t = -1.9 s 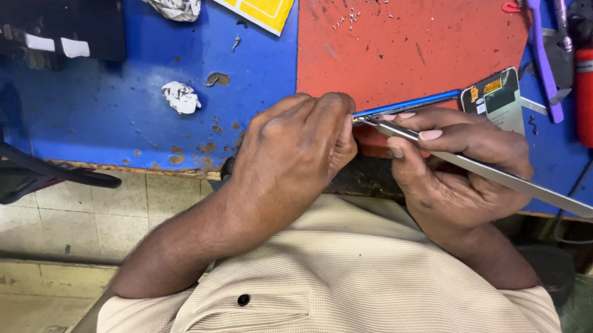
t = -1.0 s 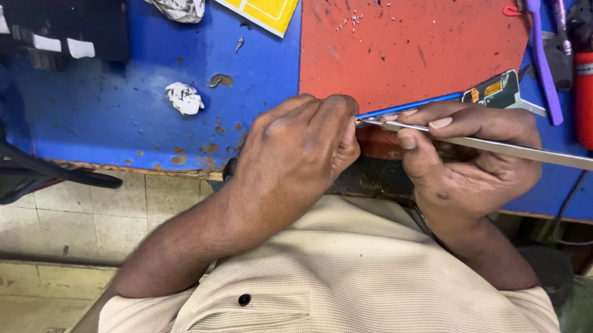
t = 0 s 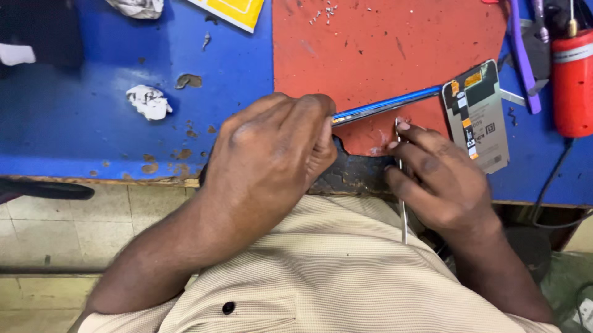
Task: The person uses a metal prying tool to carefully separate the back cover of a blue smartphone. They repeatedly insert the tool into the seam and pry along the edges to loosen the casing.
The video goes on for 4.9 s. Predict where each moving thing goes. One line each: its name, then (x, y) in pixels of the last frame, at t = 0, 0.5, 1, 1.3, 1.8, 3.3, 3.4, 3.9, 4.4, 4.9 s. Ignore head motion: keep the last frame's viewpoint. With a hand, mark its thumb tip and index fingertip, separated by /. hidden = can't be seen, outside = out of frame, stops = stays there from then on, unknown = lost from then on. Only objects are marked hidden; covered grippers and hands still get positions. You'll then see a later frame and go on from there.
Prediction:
blue smartphone: (359, 113) (355, 114) (359, 122) (360, 120) (354, 124) (359, 115) (359, 115) (359, 117) (360, 127) (348, 121)
metal tweezers: (401, 183) (474, 212) (511, 165) (484, 159) (501, 168) (378, 157) (378, 156) (418, 187) (425, 188) (403, 181)
left hand: (329, 127)/(324, 118) (327, 131)/(319, 122) (328, 145)/(325, 126) (329, 146)/(323, 126) (334, 143)/(321, 128) (335, 135)/(332, 120) (335, 134)/(333, 120) (336, 140)/(332, 118) (338, 144)/(340, 123) (330, 136)/(322, 122)
right hand: (396, 170)/(395, 167) (428, 204)/(430, 193) (563, 198)/(498, 160) (457, 160)/(484, 139) (493, 146)/(471, 127) (369, 184)/(375, 190) (366, 186)/(374, 192) (402, 208)/(404, 204) (375, 133)/(385, 113) (368, 138)/(374, 110)

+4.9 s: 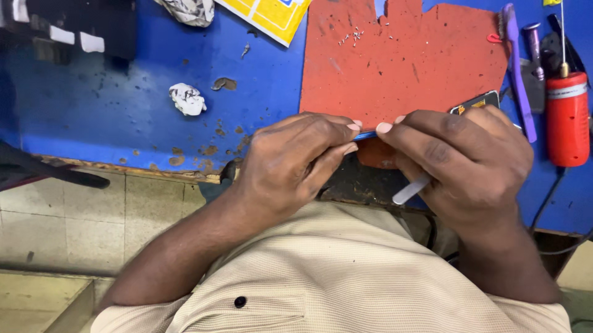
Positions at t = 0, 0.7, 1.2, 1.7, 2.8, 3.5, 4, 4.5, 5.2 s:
blue smartphone: (367, 135) (364, 133) (352, 158) (342, 169) (337, 165) (361, 140) (370, 148) (373, 151) (330, 154)
metal tweezers: (413, 189) (416, 182) (470, 178) (430, 192) (424, 183) (456, 186) (490, 204) (466, 205) (357, 205)
left hand: (350, 147)/(345, 134) (348, 145)/(343, 134) (347, 138)/(342, 116) (337, 148)/(338, 128) (338, 148)/(338, 128) (353, 145)/(353, 125) (352, 154)/(354, 136) (353, 156)/(355, 138) (344, 166)/(359, 96)
right hand: (382, 151)/(391, 126) (377, 135)/(380, 119) (376, 148)/(389, 125) (365, 171)/(374, 140) (365, 176)/(376, 148) (395, 142)/(405, 127) (436, 145)/(447, 119) (431, 153)/(435, 131) (338, 154)/(347, 134)

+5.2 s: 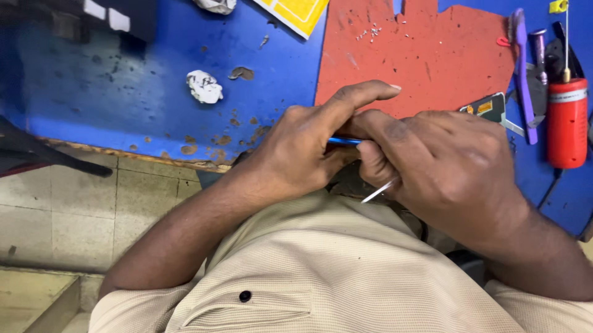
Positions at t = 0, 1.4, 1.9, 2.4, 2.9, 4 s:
blue smartphone: (350, 142) (382, 144) (384, 142) (383, 136) (388, 136) (389, 127)
metal tweezers: (378, 191) (418, 197) (417, 196) (414, 190) (500, 178) (486, 189)
left hand: (360, 156)/(386, 82) (375, 161)/(394, 88) (359, 157)/(359, 138) (353, 144)/(347, 144) (361, 144)/(360, 129) (364, 143)/(365, 128)
right hand: (360, 141)/(372, 120) (391, 143)/(430, 166) (391, 142)/(435, 156) (388, 134)/(424, 139) (585, 177)/(496, 166) (411, 174)/(448, 152)

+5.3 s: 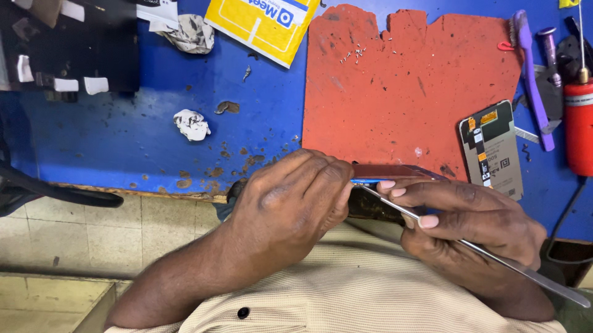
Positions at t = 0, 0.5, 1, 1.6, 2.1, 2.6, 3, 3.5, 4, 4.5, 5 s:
blue smartphone: (371, 175) (370, 175) (369, 174) (369, 174) (368, 174) (368, 174) (367, 174) (375, 178) (376, 183) (374, 188) (352, 187)
metal tweezers: (473, 246) (472, 245) (475, 243) (475, 245) (473, 244) (473, 244) (474, 242) (417, 228) (398, 245) (392, 250) (386, 256)
left hand: (347, 194)/(345, 176) (347, 195)/(346, 177) (346, 195)/(345, 177) (347, 193)/(345, 178) (345, 194)/(345, 177) (345, 194)/(345, 177) (345, 196)/(344, 179) (348, 193)/(348, 175) (351, 193)/(360, 173) (350, 198)/(355, 177) (347, 195)/(342, 181)
right hand: (400, 226)/(423, 211) (400, 221)/(423, 207) (401, 222)/(429, 207) (398, 221)/(424, 205) (400, 217)/(429, 205) (400, 213)/(430, 205) (403, 213)/(432, 204) (384, 228)/(405, 224) (375, 218)/(383, 231) (422, 204)/(421, 204) (365, 200)/(365, 189)

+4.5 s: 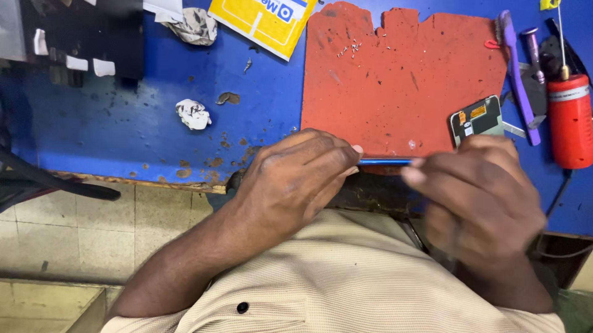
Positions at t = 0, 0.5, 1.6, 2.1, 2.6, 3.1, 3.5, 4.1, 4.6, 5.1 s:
blue smartphone: (372, 162) (352, 162) (352, 162) (354, 160) (358, 160) (358, 158) (338, 165) (336, 171) (327, 166) (329, 168)
metal tweezers: (390, 223) (385, 226) (402, 219) (403, 211) (408, 213) (446, 201) (474, 205) (421, 213) (428, 202) (424, 198)
left hand: (350, 173)/(355, 152) (348, 170)/(343, 157) (350, 171)/(345, 155) (349, 172)/(342, 156) (336, 167)/(333, 158) (334, 162)/(331, 154) (317, 155)/(310, 124) (329, 168)/(329, 136) (331, 162)/(330, 133) (334, 164)/(334, 138)
right hand: (416, 180)/(415, 178) (364, 176)/(364, 162) (364, 170)/(369, 154) (363, 166)/(377, 153) (367, 169)/(377, 156) (386, 164)/(399, 151) (385, 168)/(407, 147) (362, 177)/(379, 146) (361, 172)/(373, 147) (365, 175)/(378, 157)

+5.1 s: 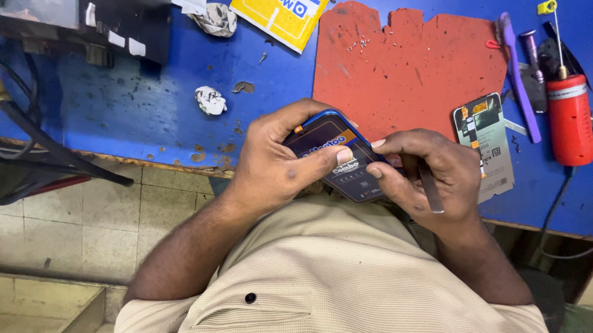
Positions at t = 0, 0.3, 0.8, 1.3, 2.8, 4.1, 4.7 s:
blue smartphone: (339, 157) (340, 159) (338, 158) (326, 140) (335, 145) (335, 150) (343, 153)
metal tweezers: (429, 185) (427, 186) (445, 180) (428, 180) (451, 171) (426, 116) (426, 116)
left hand: (344, 151)/(344, 127) (344, 154)/(343, 130) (344, 154)/(341, 130) (341, 136)/(331, 102) (350, 141)/(339, 116) (344, 146)/(334, 122) (354, 159)/(344, 135)
right hand: (373, 166)/(385, 147) (372, 167)/(384, 147) (380, 162)/(393, 147) (361, 163)/(373, 148) (382, 149)/(388, 146) (386, 152)/(378, 138) (378, 166)/(381, 165)

